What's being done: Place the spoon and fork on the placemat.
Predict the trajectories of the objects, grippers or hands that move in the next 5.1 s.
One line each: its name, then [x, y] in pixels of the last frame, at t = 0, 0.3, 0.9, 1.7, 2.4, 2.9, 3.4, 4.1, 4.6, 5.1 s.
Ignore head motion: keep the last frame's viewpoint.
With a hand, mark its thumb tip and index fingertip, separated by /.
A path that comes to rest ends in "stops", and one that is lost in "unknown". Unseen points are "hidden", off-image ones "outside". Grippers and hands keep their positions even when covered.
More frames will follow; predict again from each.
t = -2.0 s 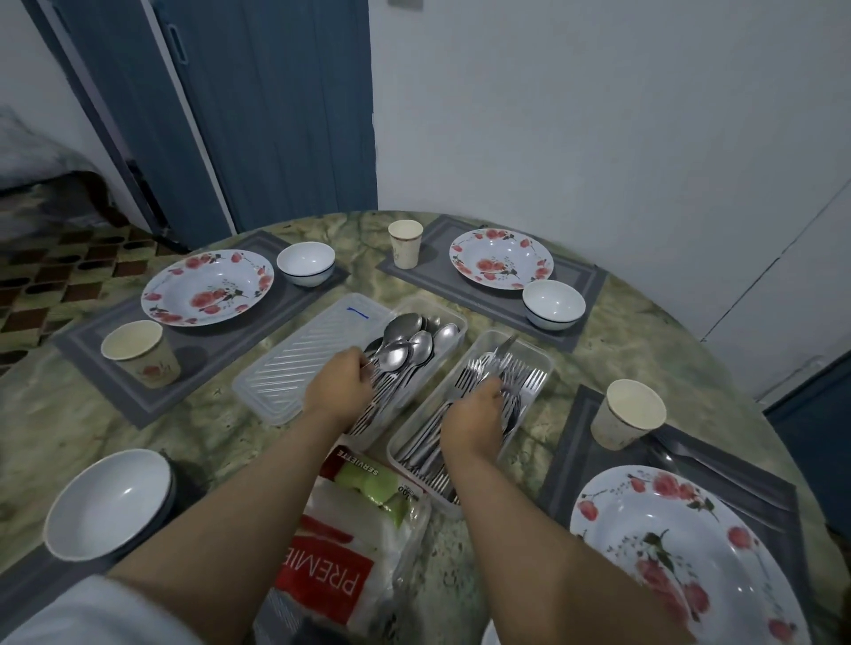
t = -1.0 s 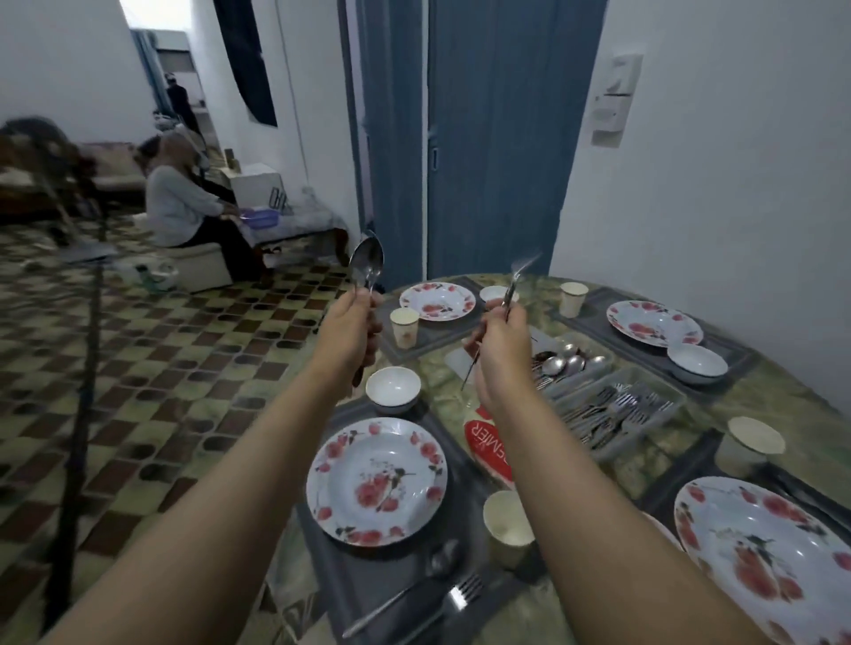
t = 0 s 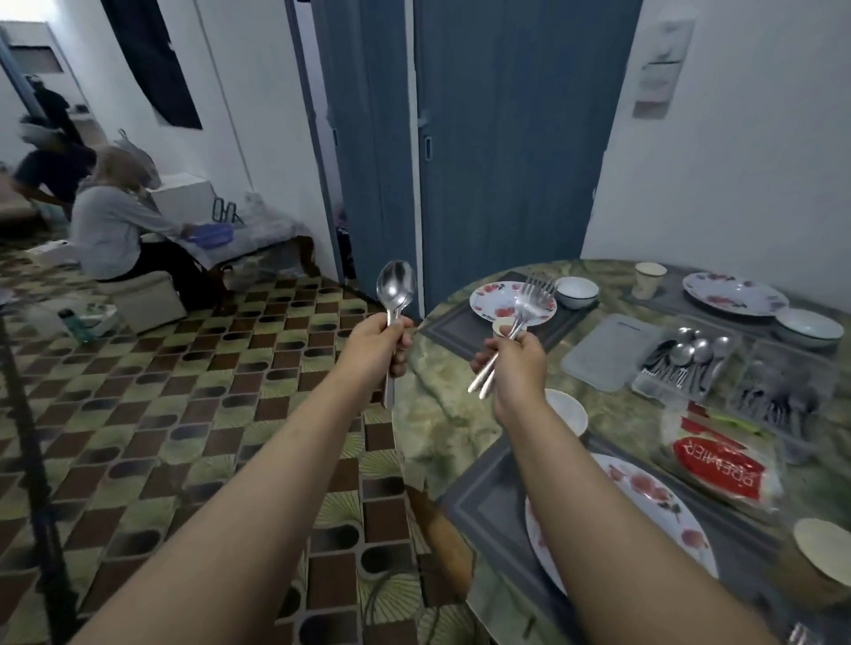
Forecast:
metal spoon: [394, 313] [419, 264] [450, 258] [495, 245] [525, 277] [463, 319] [469, 337] [469, 343] [475, 337] [475, 337]
metal spoon: [394, 313] [418, 263] [448, 256] [494, 241] [527, 271] [468, 320] [473, 337] [476, 342] [477, 294] [557, 183]
metal fork: [512, 335] [516, 288] [501, 289] [521, 263] [523, 291] [453, 340] [459, 349] [455, 346] [462, 347] [462, 347]
metal fork: [515, 338] [518, 288] [499, 289] [516, 261] [518, 288] [451, 338] [458, 347] [455, 346] [469, 312] [532, 211]
left hand: [399, 322]/[412, 324] [422, 267]/[430, 275] [451, 262]/[451, 269] [501, 245]/[503, 243] [528, 280]/[522, 281] [472, 318]/[467, 322] [472, 335]/[469, 339] [474, 339]/[486, 347] [477, 290]/[468, 302] [554, 190]/[565, 191]
right hand: [499, 348]/[493, 335] [513, 285]/[506, 284] [498, 286]/[494, 285] [517, 259]/[514, 256] [522, 284]/[521, 284] [457, 336]/[456, 337] [464, 345]/[454, 346] [462, 346]/[452, 342] [472, 312]/[465, 309] [532, 207]/[530, 216]

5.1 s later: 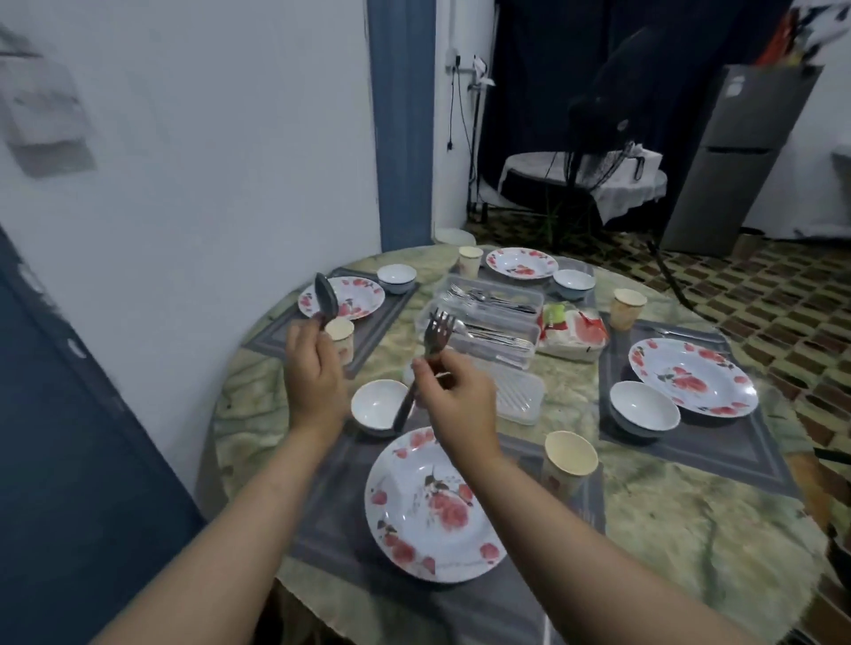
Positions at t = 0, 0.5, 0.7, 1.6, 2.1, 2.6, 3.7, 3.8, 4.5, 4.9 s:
metal spoon: [323, 317] [257, 299] [258, 301] [282, 319] [294, 328] stops
metal fork: [423, 366] [319, 336] [304, 344] [289, 359] [303, 365] [312, 368] [305, 361] stops
left hand: [320, 332]/[334, 317] [261, 311]/[265, 305] [260, 316]/[265, 307] [278, 323]/[291, 324] [291, 331]/[302, 333] [293, 331]/[299, 328] [278, 350]/[278, 349] [277, 351]/[278, 349] [293, 341]/[299, 335] [289, 340]/[297, 338]
right hand: [419, 361]/[421, 375] [319, 309]/[307, 319] [311, 320]/[304, 316] [300, 350]/[299, 346] [316, 358]/[309, 354] [314, 352]/[318, 372] [324, 345]/[309, 353] stops

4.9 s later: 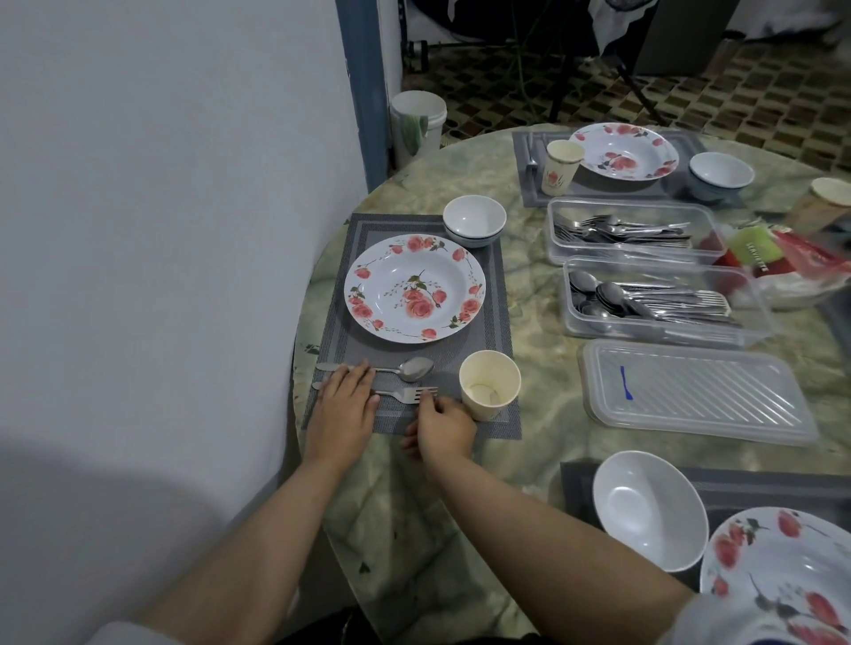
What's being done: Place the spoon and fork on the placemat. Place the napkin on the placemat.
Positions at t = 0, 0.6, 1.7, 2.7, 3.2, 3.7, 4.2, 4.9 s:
metal fork: [383, 392] [349, 382] stops
red and green plastic napkin pack: [787, 265] [787, 265] [787, 265] [787, 265] [769, 271] [752, 278] [762, 279] [770, 278]
bunch of white napkins: hidden hidden hidden hidden hidden hidden [775, 251] [822, 251]
left hand: [375, 393]/[367, 371] [417, 329]/[415, 323] outside [823, 301]/[785, 315] [788, 280]/[788, 293] [772, 289]/[758, 295] [770, 293]/[755, 301] [782, 293]/[790, 306]
right hand: [428, 390]/[416, 412] [439, 347]/[452, 397] outside outside/[825, 233] [771, 260]/[743, 243] [757, 248]/[743, 244] [792, 253]/[767, 243] [829, 223]/[821, 224]

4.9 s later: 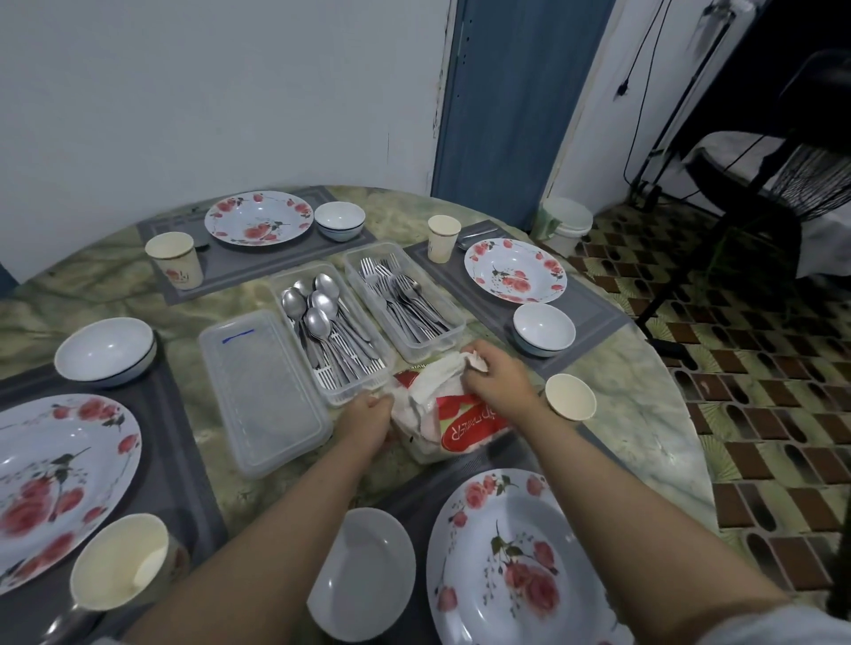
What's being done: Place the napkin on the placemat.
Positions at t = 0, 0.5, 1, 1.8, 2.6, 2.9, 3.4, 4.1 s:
bunch of white napkins: [436, 383] [438, 350] [413, 333] outside outside outside outside [77, 210]
single white napkin: hidden hidden hidden hidden hidden hidden outside [83, 221]
left hand: [390, 394]/[391, 412] [397, 396]/[392, 403] [364, 347]/[380, 361] outside outside outside outside [122, 218]/[113, 214]
right hand: [469, 372]/[459, 365] [484, 325]/[487, 322] [450, 325]/[449, 315] outside outside outside outside [104, 235]/[111, 229]

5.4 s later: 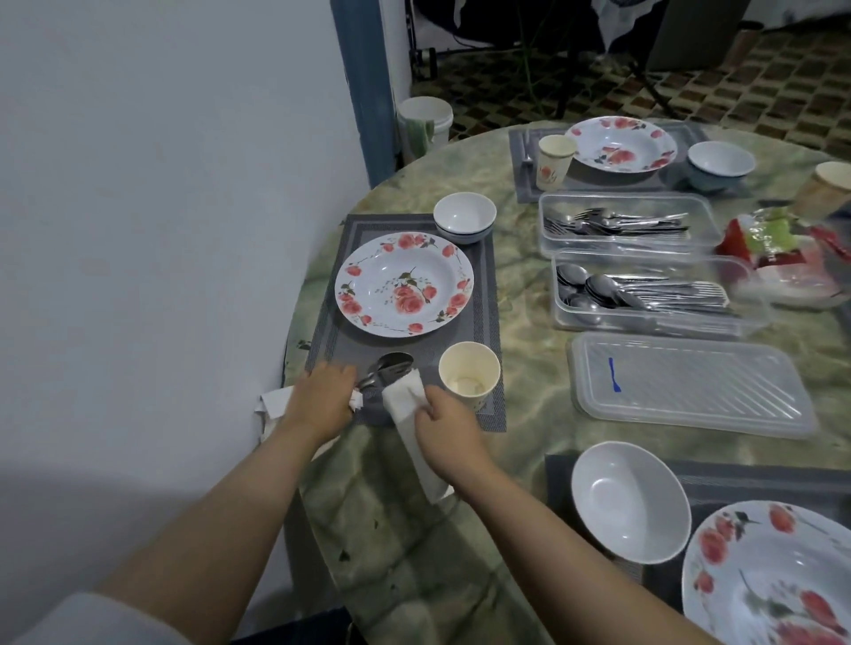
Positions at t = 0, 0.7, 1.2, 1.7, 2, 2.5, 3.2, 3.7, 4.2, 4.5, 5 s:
metal spoon: [370, 374] [281, 340] [304, 383] [303, 373] [333, 375] [362, 381] [367, 366] [358, 329] [355, 348] [361, 360] [361, 362]
metal fork: [371, 380] [293, 345] [316, 384] [313, 376] [338, 376] [364, 387] [359, 368] [366, 382] [359, 391] stops
bunch of white napkins: [295, 415] [288, 446] [304, 481] [300, 468] [296, 458] [312, 437] [311, 426] [307, 414] [302, 418] [310, 418] [311, 443]
single white napkin: [414, 428] [364, 415] [374, 415] [370, 386] stops
left hand: [343, 400]/[348, 383] [271, 391]/[282, 371] [294, 427]/[306, 411] [291, 411]/[306, 398] [314, 405]/[329, 390] [335, 393]/[354, 391] [327, 388]/[332, 366] [296, 362]/[308, 343] [297, 364]/[305, 359] [310, 355]/[308, 341] [312, 393]/[320, 372]
right hand: [426, 409]/[419, 418] [402, 403]/[393, 376] [375, 437]/[367, 400] [371, 407]/[362, 373] [361, 364]/[364, 352] [394, 372]/[398, 383] [418, 376]/[415, 369] [409, 377]/[397, 381] [398, 370]/[414, 354] [412, 361]/[406, 364] [405, 373]/[404, 357]

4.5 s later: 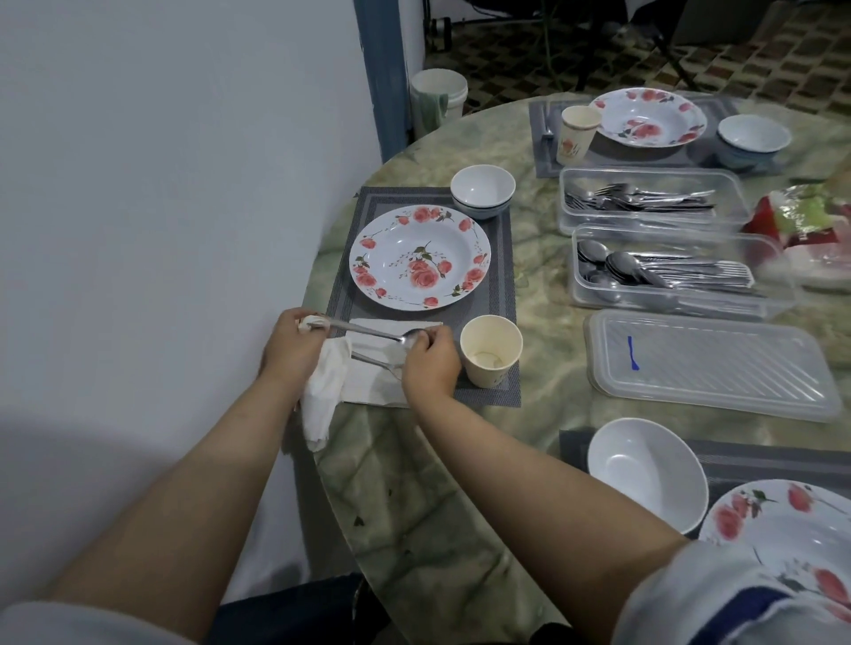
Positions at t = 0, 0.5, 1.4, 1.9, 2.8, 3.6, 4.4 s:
bunch of white napkins: [324, 388] [324, 413] [332, 423] [324, 426] [324, 426] [325, 421] [333, 399]
left hand: [324, 326]/[322, 312] [326, 365]/[333, 344] [340, 370]/[347, 360] [331, 376]/[335, 353] [328, 369]/[334, 354] [332, 374]/[341, 349] [293, 320]/[296, 341]
right hand: [427, 333]/[420, 337] [420, 346]/[418, 331] [410, 374]/[398, 357] [409, 365]/[397, 355] [406, 358]/[399, 339] [414, 361]/[402, 336] [375, 365]/[361, 358]

